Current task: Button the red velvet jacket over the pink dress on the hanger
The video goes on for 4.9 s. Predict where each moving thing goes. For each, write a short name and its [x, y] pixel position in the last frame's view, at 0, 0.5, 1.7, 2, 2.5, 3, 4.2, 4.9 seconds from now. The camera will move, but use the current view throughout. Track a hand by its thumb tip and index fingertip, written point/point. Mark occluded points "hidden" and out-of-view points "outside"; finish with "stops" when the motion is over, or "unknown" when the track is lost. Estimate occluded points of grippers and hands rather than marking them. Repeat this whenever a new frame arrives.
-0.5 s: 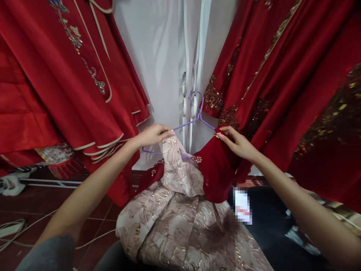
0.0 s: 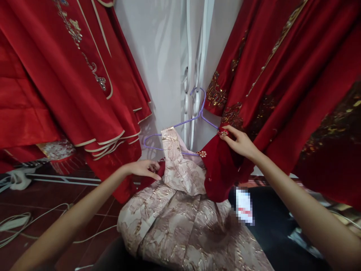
red velvet jacket: [219, 167] [219, 167] [191, 157] [191, 152] [198, 134] [199, 142] [193, 161] [192, 162]
left hand: [156, 177]/[161, 168] [157, 139]/[156, 140] [186, 131]/[178, 121] [182, 140]/[180, 121] [165, 115]/[167, 117] [161, 148]/[159, 147] [188, 155]/[188, 153] [193, 155]/[194, 155]
right hand: [221, 136]/[219, 133] [225, 127]/[223, 136] [212, 141]/[222, 130] [214, 140]/[219, 133] [241, 115]/[244, 112] [225, 154]/[226, 150] [196, 154]/[196, 150] [197, 154]/[198, 150]

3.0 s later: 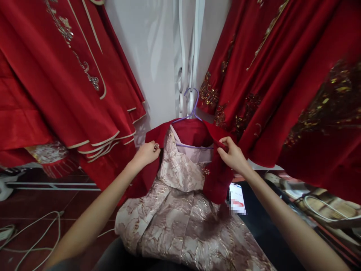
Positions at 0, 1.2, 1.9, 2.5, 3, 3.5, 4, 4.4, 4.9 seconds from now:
red velvet jacket: [195, 139] [189, 157] [189, 158] [189, 160] [188, 156] [188, 154] [188, 158] stops
left hand: [158, 146]/[156, 145] [185, 152]/[185, 150] [190, 151]/[191, 152] [191, 151]/[189, 152] [190, 151]/[194, 149] [191, 150]/[195, 153] [183, 166]/[186, 167] [184, 170]/[184, 168] [168, 161]/[162, 155]
right hand: [219, 149]/[219, 145] [192, 151]/[192, 147] [193, 150]/[194, 146] [193, 150]/[195, 144] [191, 160]/[200, 142] [203, 168]/[207, 156] [190, 174]/[189, 169] [182, 177]/[185, 174] [183, 176]/[180, 169]

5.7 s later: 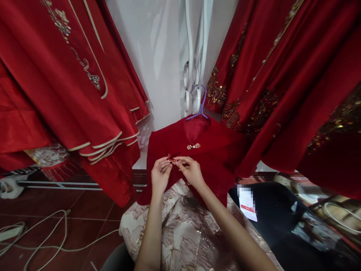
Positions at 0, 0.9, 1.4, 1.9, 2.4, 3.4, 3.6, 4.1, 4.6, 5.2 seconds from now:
left hand: [172, 164]/[167, 159] [171, 165]/[171, 162] [170, 190]/[172, 184] [180, 185]/[181, 183] [179, 185]/[179, 185] [178, 185]/[179, 184] [161, 173]/[162, 168] [181, 188]/[178, 188] [184, 187]/[178, 187] [176, 162]/[176, 159]
right hand: [176, 162]/[174, 158] [180, 162]/[177, 160] [190, 190]/[190, 185] [193, 188]/[193, 184] [184, 183]/[182, 181] [184, 184]/[181, 183] [198, 175]/[196, 174] [188, 184]/[186, 180] [184, 186]/[186, 183] [191, 195]/[189, 189]

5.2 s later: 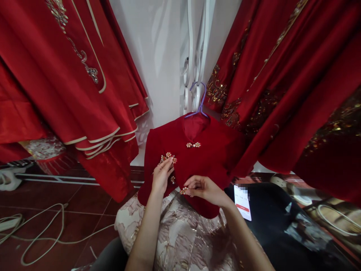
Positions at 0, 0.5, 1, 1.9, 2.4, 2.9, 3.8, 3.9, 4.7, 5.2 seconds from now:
red velvet jacket: [192, 160] [192, 160] [200, 162] [198, 139] [199, 133] [187, 146] [140, 197] stops
pink brocade dress: [182, 232] [182, 232] [182, 232] [182, 232] [182, 232] [198, 216] [192, 209] [191, 210] [195, 221] [193, 224]
left hand: [173, 160]/[174, 157] [178, 155]/[179, 157] [197, 148]/[197, 148] [159, 143]/[161, 124] [148, 128]/[149, 128] unknown
right hand: [186, 193]/[185, 187] [186, 196]/[186, 191] [199, 203]/[197, 197] [207, 147]/[220, 137] [228, 143]/[233, 135] [249, 143]/[247, 142] [258, 161]/[255, 161] [251, 171]/[248, 173] [273, 156]/[271, 154] [281, 157]/[280, 155]

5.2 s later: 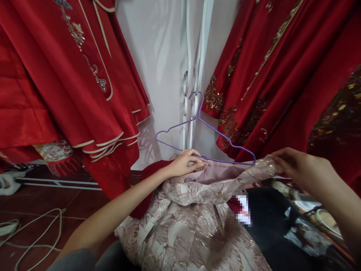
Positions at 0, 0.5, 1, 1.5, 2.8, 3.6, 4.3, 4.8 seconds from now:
red velvet jacket: [148, 188] [148, 188] [148, 188] [148, 188] [148, 188] [177, 133] [188, 136] [191, 137]
pink brocade dress: [192, 218] [193, 217] [190, 210] [189, 210] [190, 211] [188, 208] [187, 204] [187, 204]
left hand: [204, 166]/[203, 167] [203, 159]/[205, 162] [149, 139]/[151, 139] [147, 145]/[149, 144] [159, 139]/[152, 137] [171, 116]/[170, 117] [184, 119]/[185, 122] [186, 122]/[186, 125]
right hand: [274, 160]/[273, 158] [238, 138]/[235, 136] [231, 136]/[230, 137] [230, 136]/[229, 136] [228, 138]/[227, 138] [227, 137]/[225, 140] [209, 119]/[199, 139] [207, 123]/[200, 139]

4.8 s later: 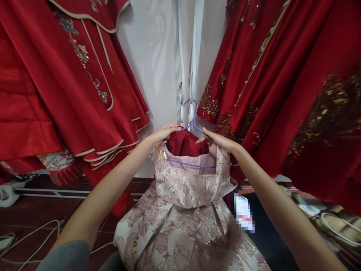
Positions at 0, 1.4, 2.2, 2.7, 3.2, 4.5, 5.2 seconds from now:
red velvet jacket: [186, 145] [190, 140] [191, 140] [194, 143] [196, 145] [194, 146] [196, 149]
left hand: [183, 129]/[183, 132] [175, 128]/[174, 124] [164, 130]/[166, 127] [156, 135]/[157, 134] [158, 139]/[161, 139] [141, 146]/[139, 145] [183, 148]/[179, 151]
right hand: [203, 130]/[198, 144] [212, 131]/[213, 129] [239, 139]/[244, 135] [236, 132]/[229, 129] [254, 146]/[249, 144] [218, 156]/[219, 157] [212, 167]/[214, 166]

